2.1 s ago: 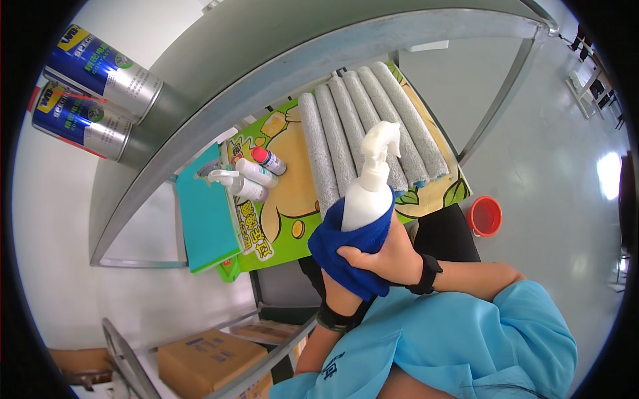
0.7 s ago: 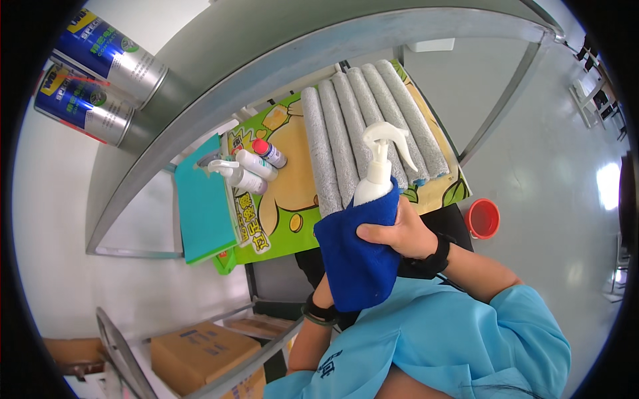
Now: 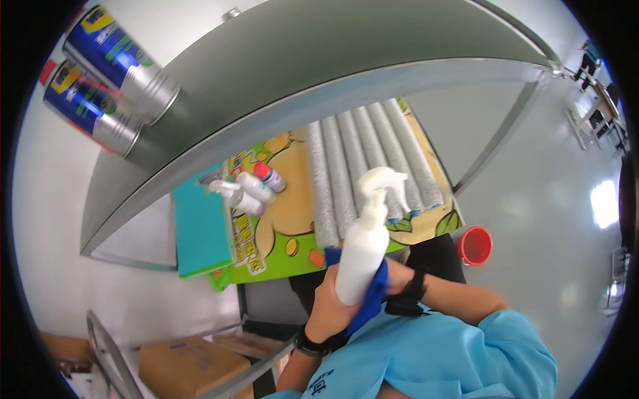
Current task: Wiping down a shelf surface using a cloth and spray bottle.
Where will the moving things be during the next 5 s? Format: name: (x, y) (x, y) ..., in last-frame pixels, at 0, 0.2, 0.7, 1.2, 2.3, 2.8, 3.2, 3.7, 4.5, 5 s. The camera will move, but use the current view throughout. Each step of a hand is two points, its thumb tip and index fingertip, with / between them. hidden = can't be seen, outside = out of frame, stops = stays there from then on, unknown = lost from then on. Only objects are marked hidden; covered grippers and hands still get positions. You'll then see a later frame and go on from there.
white trigger spray bottle: (363, 247) (345, 241) (289, 263) (335, 274) (288, 269) (318, 271) (302, 272) (301, 273) (296, 271) (292, 286)
blue cloth: (371, 289) (389, 277) (400, 250) (393, 272) (393, 250) (388, 276) (393, 288) (394, 290) (373, 288) (362, 257)
left hand: (368, 292)/(346, 265) (372, 294)/(358, 270) (363, 288)/(333, 254) (372, 271)/(336, 244) (275, 272)/(274, 247) (344, 281)/(319, 248) (320, 290)/(301, 249) (318, 296)/(302, 253) (295, 280)/(284, 246) (304, 307)/(279, 264)
right hand: (352, 264)/(333, 258) (360, 303)/(341, 279) (381, 261)/(375, 232) (365, 262)/(358, 248) (365, 250)/(362, 216) (352, 263)/(348, 240) (349, 280)/(333, 265) (351, 291)/(335, 277) (348, 271)/(332, 267) (379, 219)/(345, 231)

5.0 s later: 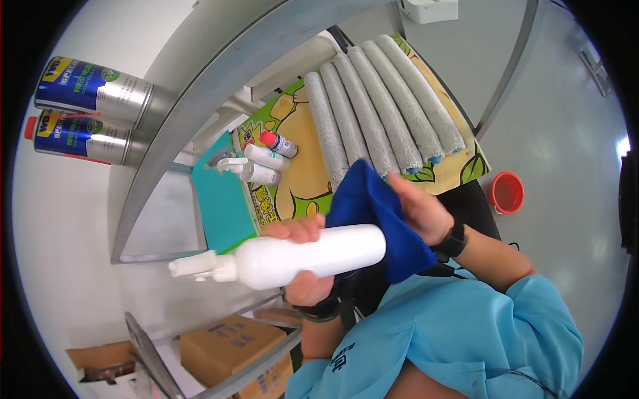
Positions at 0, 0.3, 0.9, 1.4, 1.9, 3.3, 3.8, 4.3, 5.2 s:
white trigger spray bottle: (290, 257) (272, 260) (264, 264) (273, 252) (224, 202) (219, 192) stops
blue cloth: (377, 214) (411, 181) (403, 216) (402, 201) (445, 183) (368, 205) (359, 182) (419, 172) (436, 181)
left hand: (309, 278)/(280, 234) (296, 274)/(272, 228) (380, 239)/(355, 204) (367, 211)/(332, 191) (247, 188)/(227, 194) (358, 208)/(344, 184) (331, 195)/(320, 186) (389, 246)/(380, 220) (89, 128)/(92, 129)
right hand: (391, 170)/(355, 188) (425, 159)/(384, 158) (389, 221)/(378, 197) (406, 185)/(386, 184) (469, 163)/(435, 159) (397, 197)/(391, 182) (393, 152)/(387, 145) (395, 194)/(376, 162) (410, 186)/(404, 165)

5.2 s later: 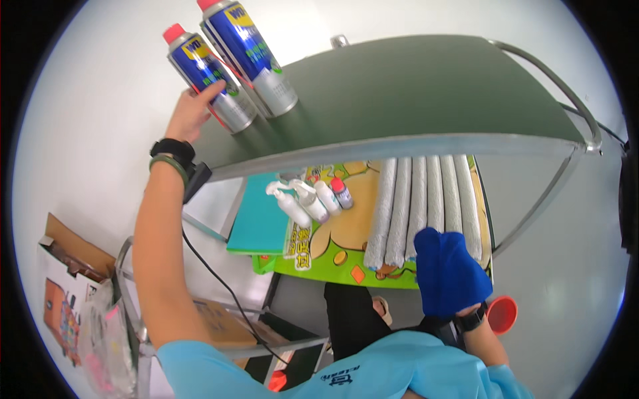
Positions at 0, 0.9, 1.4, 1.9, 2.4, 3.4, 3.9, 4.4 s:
blue cloth: (449, 271) (395, 271) (399, 276) (376, 275) (378, 275) (387, 273) (388, 290) (428, 266)
WD-40 can with red cap: (212, 80) (344, 264) (350, 258) (339, 254) (340, 248) (342, 253) (348, 256) (416, 226)
left hand: (222, 82)/(218, 84) (378, 276)/(351, 240) (374, 276)/(354, 241) (345, 272)/(361, 245) (338, 272)/(359, 240) (340, 280)/(356, 241) (354, 288)/(359, 244) (390, 291)/(366, 261)
right hand: (430, 267)/(433, 251) (398, 247)/(375, 241) (401, 259)/(386, 253) (364, 292)/(388, 264) (366, 298)/(387, 263) (373, 297)/(383, 259) (374, 319)/(380, 270) (410, 280)/(403, 245)

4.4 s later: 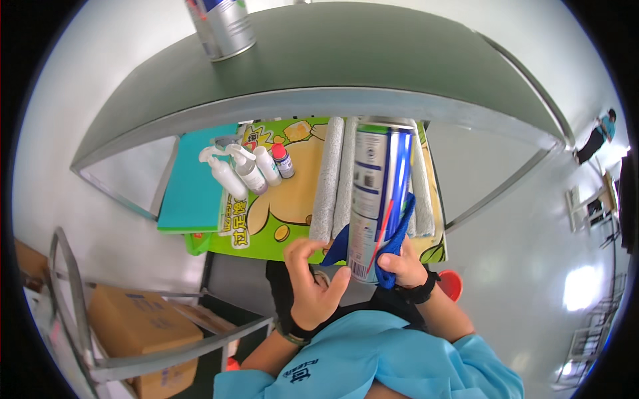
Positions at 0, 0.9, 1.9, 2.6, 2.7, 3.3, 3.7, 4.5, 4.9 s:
blue cloth: (394, 244) (365, 224) (398, 219) (392, 220) (394, 220) (405, 221) (389, 216) (402, 221) (395, 220)
WD-40 can with red cap: (379, 199) (387, 235) (390, 243) (387, 252) (390, 249) (377, 240) (386, 253) (384, 248) (388, 251)
left hand: (354, 274)/(322, 240) (344, 299)/(362, 267) (355, 303)/(376, 278) (362, 310)/(373, 274) (368, 310)/(371, 270) (359, 284)/(335, 247) (359, 323)/(368, 279) (367, 306)/(356, 265) (365, 310)/(364, 268)
right hand: (378, 261)/(363, 221) (420, 231)/(390, 206) (441, 210)/(395, 190) (433, 225)/(392, 201) (432, 224)/(397, 200) (399, 213)/(404, 199) (419, 244)/(392, 206) (412, 229)/(400, 203) (428, 231)/(395, 202)

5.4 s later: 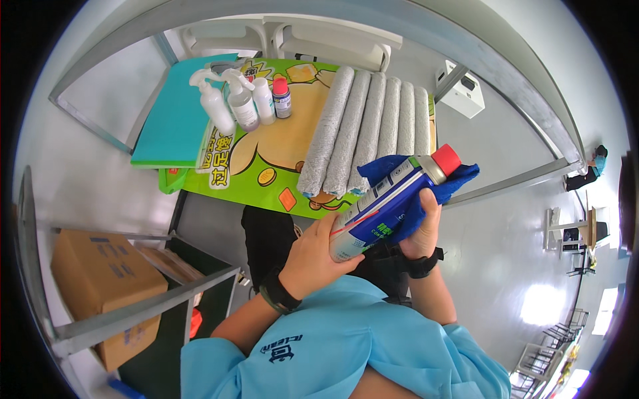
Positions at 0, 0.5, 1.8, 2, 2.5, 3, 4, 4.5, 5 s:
blue cloth: (419, 198) (392, 231) (356, 211) (357, 228) (435, 227) (436, 234) (469, 215) (445, 221) (455, 216)
WD-40 can with red cap: (387, 206) (392, 196) (334, 253) (296, 208) (260, 112) (272, 103) (288, 99) stops
left hand: (358, 259)/(336, 213) (359, 261)/(341, 200) (359, 272)/(341, 221) (329, 230)/(299, 175) (284, 122)/(256, 100) (289, 108)/(267, 87) unknown
right hand: (423, 191)/(418, 169) (364, 237)/(370, 196) (356, 213)/(341, 210) (359, 212)/(344, 211) (458, 222)/(435, 196) (453, 246)/(446, 224) (450, 195)/(452, 195) (427, 213)/(433, 202) (449, 213)/(452, 174)

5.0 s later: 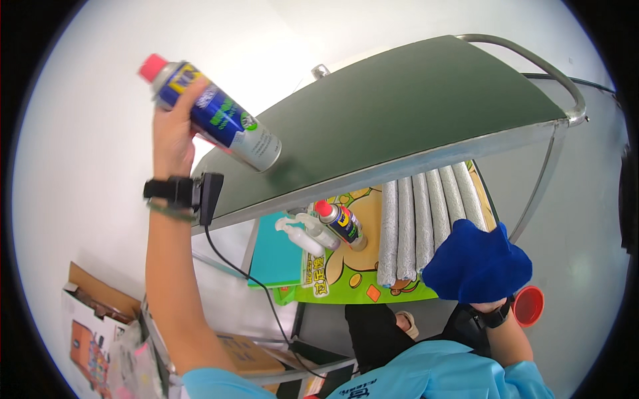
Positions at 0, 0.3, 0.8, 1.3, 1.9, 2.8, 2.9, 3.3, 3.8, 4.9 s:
blue cloth: (477, 263) (430, 282) (415, 287) (396, 301) (396, 309) (429, 271) (427, 272) (395, 260) (421, 248) (428, 244)
WD-40 can with red cap: (215, 115) (212, 245) (396, 326) (358, 305) (335, 315) (433, 252) (434, 252) (431, 278) (434, 268) (427, 283)
left hand: (199, 81)/(191, 79) (147, 257)/(149, 193) (414, 339)/(384, 299) (366, 315)/(343, 273) (334, 327)/(314, 274) (419, 323)/(381, 285) (422, 319)/(389, 284) (384, 345)/(420, 319) (418, 323)/(396, 289) (405, 324)/(387, 296)
right hand: (469, 265)/(463, 231) (400, 298)/(405, 271) (413, 286)/(403, 286) (401, 316)/(389, 288) (392, 348)/(385, 293) (426, 265)/(423, 243) (426, 264)/(425, 240) (461, 265)/(426, 239) (434, 251)/(433, 230) (432, 253)/(435, 233)

